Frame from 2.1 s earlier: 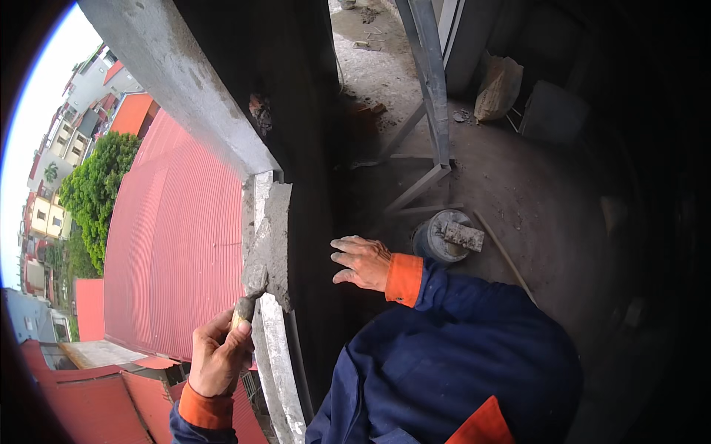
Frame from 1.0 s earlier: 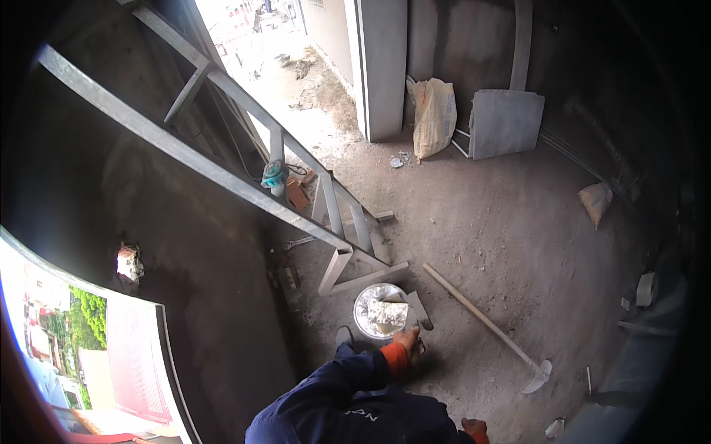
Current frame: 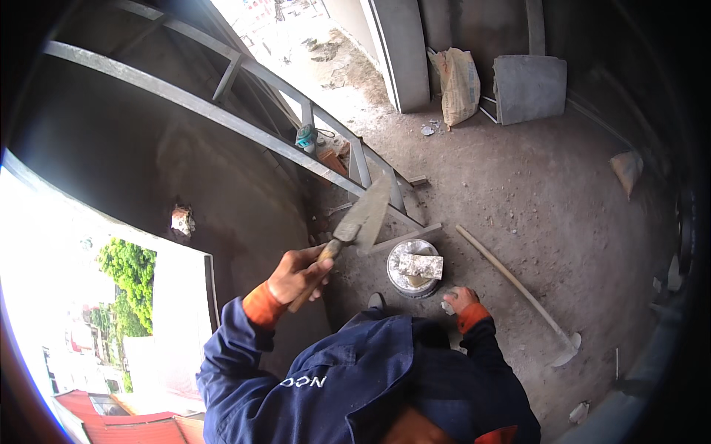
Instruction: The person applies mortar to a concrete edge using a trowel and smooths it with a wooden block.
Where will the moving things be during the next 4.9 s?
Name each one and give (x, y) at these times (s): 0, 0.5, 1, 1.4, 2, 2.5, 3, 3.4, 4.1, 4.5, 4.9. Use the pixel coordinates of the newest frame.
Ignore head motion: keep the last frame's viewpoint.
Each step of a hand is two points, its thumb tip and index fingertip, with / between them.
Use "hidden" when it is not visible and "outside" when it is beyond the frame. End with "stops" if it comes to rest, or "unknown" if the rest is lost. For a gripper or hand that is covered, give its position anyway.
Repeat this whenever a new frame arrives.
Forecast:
pointed steel trowel with wooden handle: (353, 228) (165, 321) (193, 334) (196, 319) (195, 300) (195, 300) (182, 318) (164, 319) (407, 271) (384, 124) (374, 205)
left hand: (330, 261)/(334, 250) (176, 354)/(180, 353) (196, 352)/(199, 349) (200, 340)/(199, 334) (196, 317)/(200, 312) (195, 316)/(200, 311) (184, 337)/(188, 331) (163, 345)/(168, 338) (400, 298)/(402, 298) (391, 163)/(392, 171) (364, 216)/(368, 215)
right hand: (441, 297)/(448, 293) (296, 298)/(294, 284) (218, 317)/(205, 301) (219, 324)/(207, 305) (217, 327)/(208, 308) (218, 325)/(207, 307) (219, 325)/(207, 306) (217, 323)/(206, 306) (462, 325)/(473, 320) (477, 382)/(483, 388) (454, 311)/(464, 306)

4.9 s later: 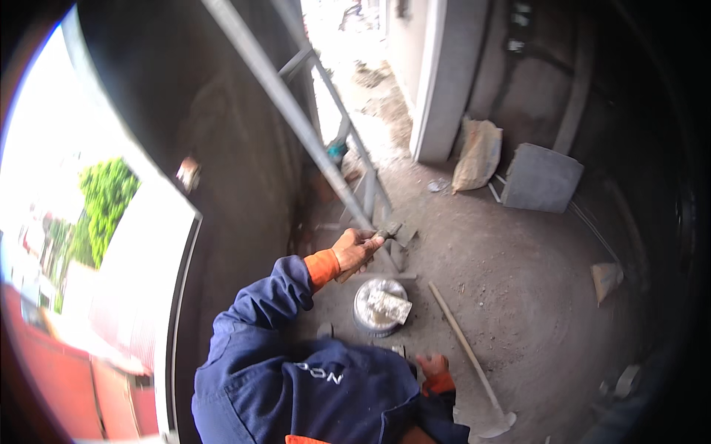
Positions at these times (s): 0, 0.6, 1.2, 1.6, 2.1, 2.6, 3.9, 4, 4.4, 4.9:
pointed steel trowel with wooden handle: (394, 233) (121, 274) (148, 284) (137, 274) (155, 265) (164, 262) (180, 228) (182, 225) stops
left hand: (384, 239)/(384, 240) (129, 299)/(126, 292) (147, 301)/(151, 294) (134, 292)/(143, 290) (144, 278)/(155, 280) (153, 273)/(162, 273) (179, 248)/(182, 240) (181, 247)/(183, 239) (188, 247)/(184, 240) (183, 246)/(178, 239)
right hand: (415, 356)/(425, 355) (262, 314)/(259, 296) (185, 303)/(175, 279) (185, 304)/(180, 283) (187, 299)/(179, 283) stops

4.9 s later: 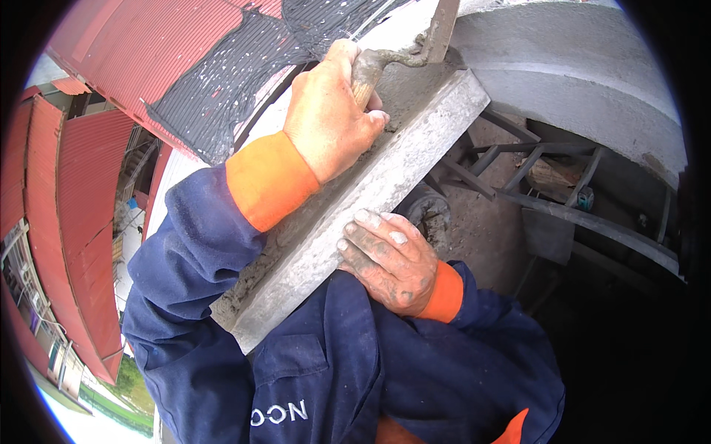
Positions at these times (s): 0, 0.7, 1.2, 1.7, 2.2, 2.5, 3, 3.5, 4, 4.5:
pointed steel trowel with wooden handle: (417, 53) (345, 11) (338, 107) (298, 177) (329, 103) (336, 94) (353, 106) (363, 99) (302, 132) (301, 170)
left hand: (375, 109)/(364, 73) (321, 63)/(298, 29) (296, 171)/(302, 131) (236, 221)/(253, 186) (258, 151)/(276, 114) (259, 132)/(273, 111) (277, 133)/(293, 112) (275, 118)/(310, 101) (233, 175)/(259, 146) (233, 220)/(258, 179)

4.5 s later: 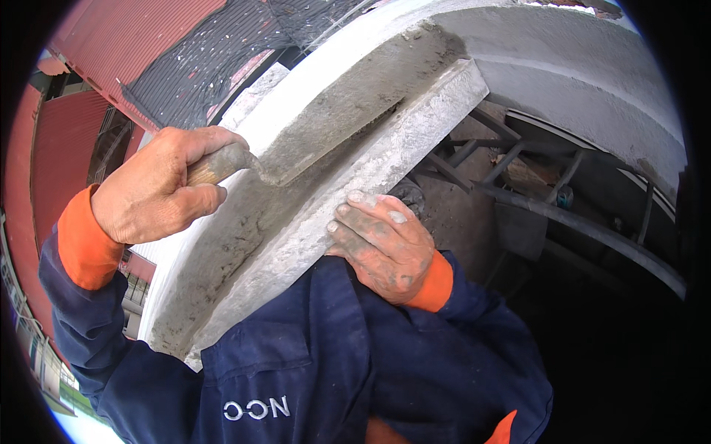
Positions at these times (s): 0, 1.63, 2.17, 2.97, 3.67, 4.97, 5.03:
pointed steel trowel with wooden handle: (294, 144) (282, 146) (283, 193) outside (317, 139) (244, 274) (227, 247)
left hand: (216, 197)/(244, 152) (206, 198)/(233, 163) (206, 245)/(226, 184) (264, 322)/(251, 330) (265, 318)/(251, 325) (261, 315)/(252, 326) (259, 314)/(250, 326)
right hand: (337, 250)/(337, 231) (337, 252)/(337, 232) (340, 247)/(338, 228) (364, 267)/(358, 154) (351, 153)/(362, 108) (214, 290)/(247, 224) (202, 257)/(240, 190)

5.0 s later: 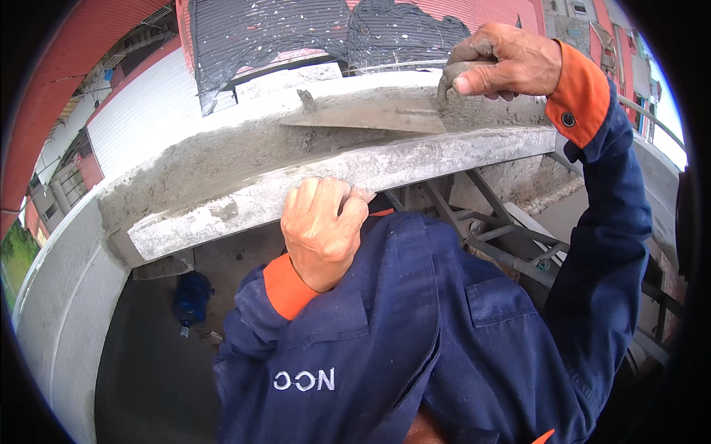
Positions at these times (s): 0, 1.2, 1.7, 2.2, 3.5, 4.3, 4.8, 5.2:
pointed steel trowel with wooden handle: (405, 112) (392, 217) (387, 203) (390, 208) hidden hidden hidden hidden
mortar-stained wooden block (float): hidden (412, 260) (412, 260) (412, 261) (539, 392) (658, 192) (570, 118) (537, 117)
left hand: (362, 198)/(358, 200) (284, 103)/(252, 106) (236, 141)/(211, 147) (273, 121)/(249, 120) (499, 312)/(516, 256) (543, 112)/(536, 85) (557, 120)/(544, 112) (530, 135)/(519, 105)
right hand: (453, 88)/(470, 87) (372, 216)/(369, 216) (368, 204)/(370, 204) (372, 218)/(379, 224) (507, 271)/(514, 212) (494, 154)/(518, 138) (494, 161)/(509, 142) (494, 166)/(507, 146)

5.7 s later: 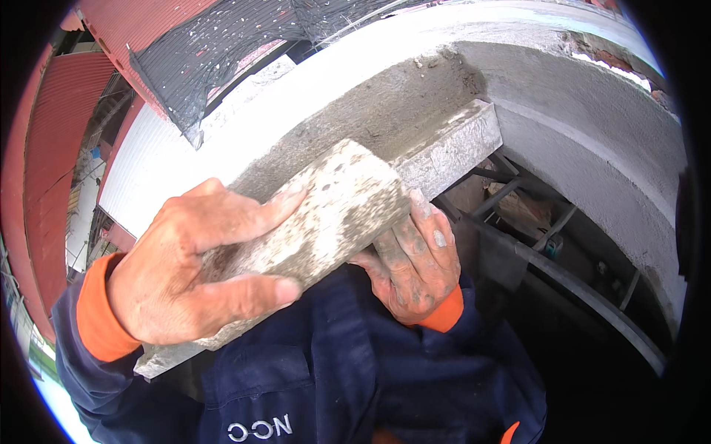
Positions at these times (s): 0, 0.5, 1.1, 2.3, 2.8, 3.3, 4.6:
mortar-stained wooden block (float): (298, 239) (424, 155) (234, 277) (296, 232) (287, 207) (178, 319) (144, 354)
left hand: (296, 300)/(300, 204) (471, 151)/(449, 109) (221, 348)/(220, 258) (322, 253)/(300, 194) (199, 362)/(179, 368) (236, 334)/(208, 335) (227, 353)/(215, 347)
right hand: (356, 253)/(374, 217) (353, 246)/(376, 216) (358, 256)/(376, 219) (363, 258)/(392, 206) (379, 195)/(320, 163) (212, 319)/(160, 316) (171, 345)/(133, 345)

